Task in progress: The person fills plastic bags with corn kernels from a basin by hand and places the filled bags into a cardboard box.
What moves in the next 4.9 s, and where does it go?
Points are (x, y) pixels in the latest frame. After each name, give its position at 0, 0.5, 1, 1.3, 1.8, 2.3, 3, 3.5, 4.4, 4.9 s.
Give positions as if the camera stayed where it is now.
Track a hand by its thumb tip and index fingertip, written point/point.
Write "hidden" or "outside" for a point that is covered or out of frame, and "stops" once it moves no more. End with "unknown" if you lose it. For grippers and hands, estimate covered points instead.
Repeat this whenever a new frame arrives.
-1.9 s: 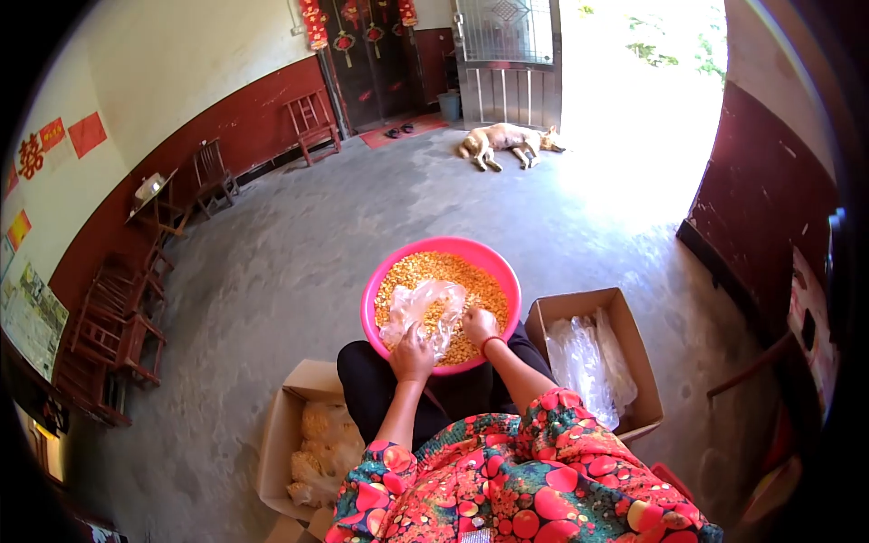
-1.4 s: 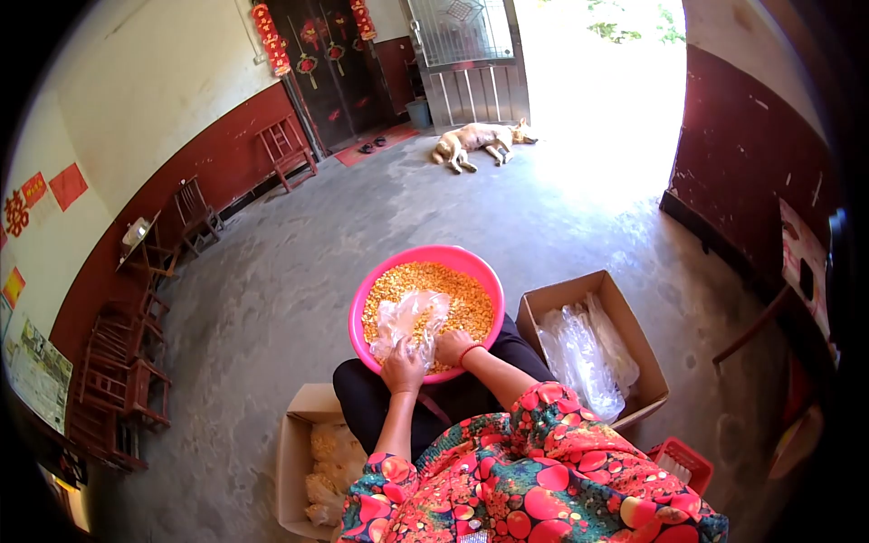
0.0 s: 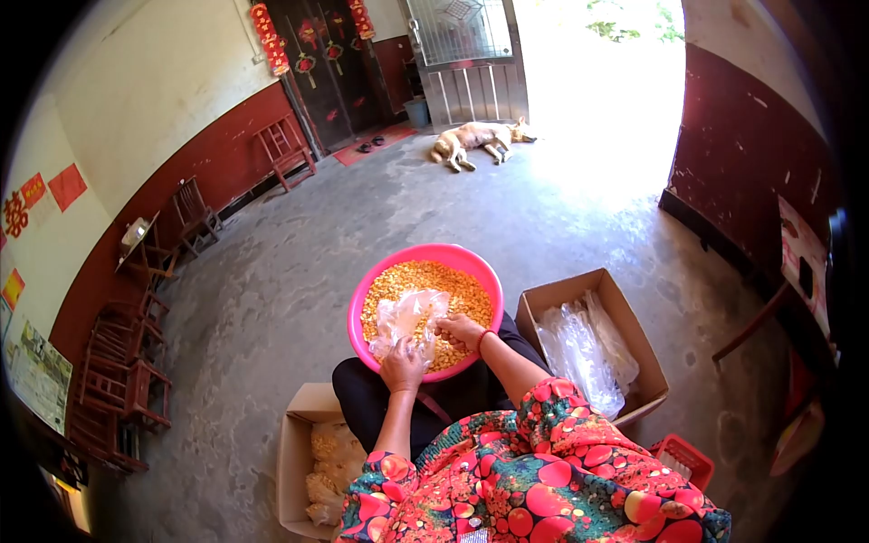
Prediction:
left hand: (411, 351)/(410, 338) (409, 350)/(389, 323) (405, 349)/(377, 325) (405, 350)/(380, 326) (408, 353)/(390, 323) stops
right hand: (438, 324)/(437, 333) (440, 322)/(437, 327) (431, 328)/(428, 334) (409, 308)/(403, 316) (437, 303)/(441, 304) (434, 347)/(440, 345) (451, 305)/(446, 315) (446, 314)/(441, 321) (421, 313)/(419, 316) (421, 297)/(415, 306)

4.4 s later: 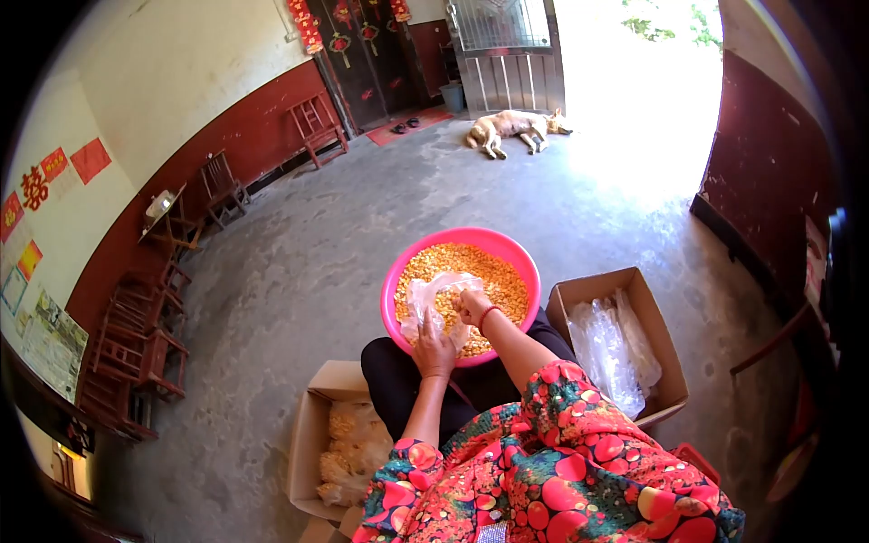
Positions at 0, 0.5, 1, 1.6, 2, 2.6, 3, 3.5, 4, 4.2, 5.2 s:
left hand: (441, 338)/(426, 308) (442, 336)/(427, 307) (443, 335)/(433, 309) (444, 335)/(437, 312) stops
right hand: (457, 297)/(455, 300) (459, 281)/(452, 289) (467, 326)/(472, 328) (467, 331)/(472, 332) (466, 331)/(472, 333) (464, 324)/(470, 327) (475, 305)/(473, 313) (469, 316)/(470, 325) (447, 301)/(444, 300) (444, 291)/(445, 292) (475, 318)/(478, 320)

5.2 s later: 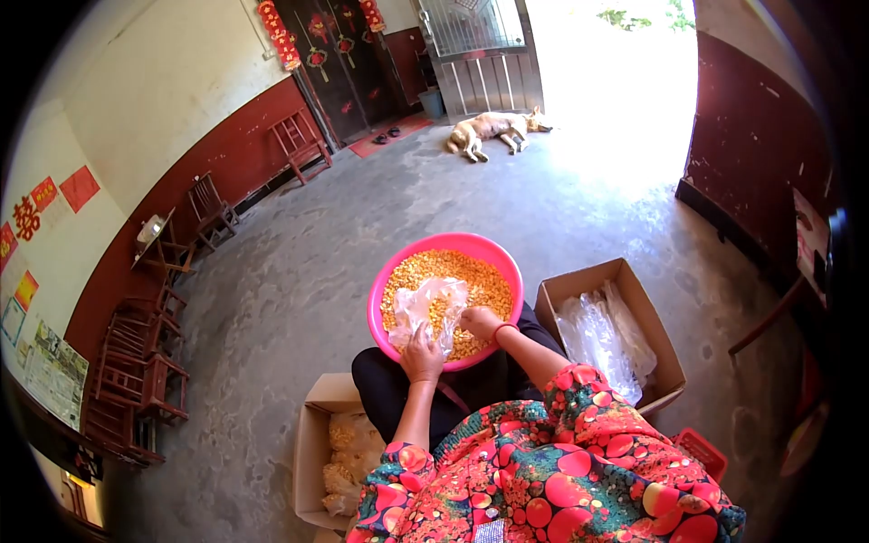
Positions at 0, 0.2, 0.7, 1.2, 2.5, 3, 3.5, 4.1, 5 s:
right hand: (460, 322)/(464, 323) (463, 306)/(465, 315) (463, 311)/(461, 317) (465, 312)/(461, 317) (443, 306)/(445, 310) (451, 338)/(455, 334) (450, 321)/(451, 328) (455, 309)/(456, 320) (450, 311)/(448, 317)

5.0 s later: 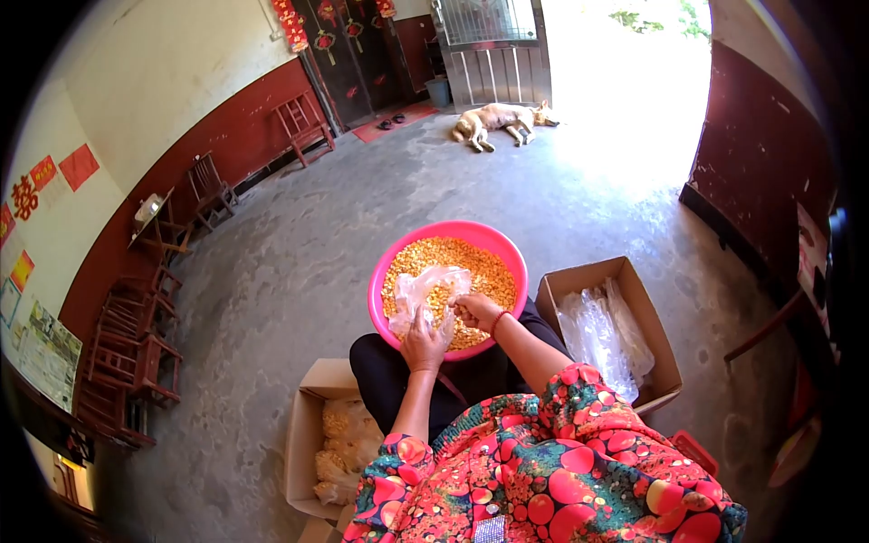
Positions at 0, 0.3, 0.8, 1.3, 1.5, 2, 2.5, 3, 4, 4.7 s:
right hand: (454, 299)/(451, 305) (435, 285)/(433, 285) (470, 305)/(473, 305) (457, 325)/(464, 326) (461, 306)/(462, 314) (461, 303)/(462, 310) (462, 304)/(461, 314) (466, 293)/(464, 302) (462, 307)/(461, 314) (446, 299)/(442, 301)

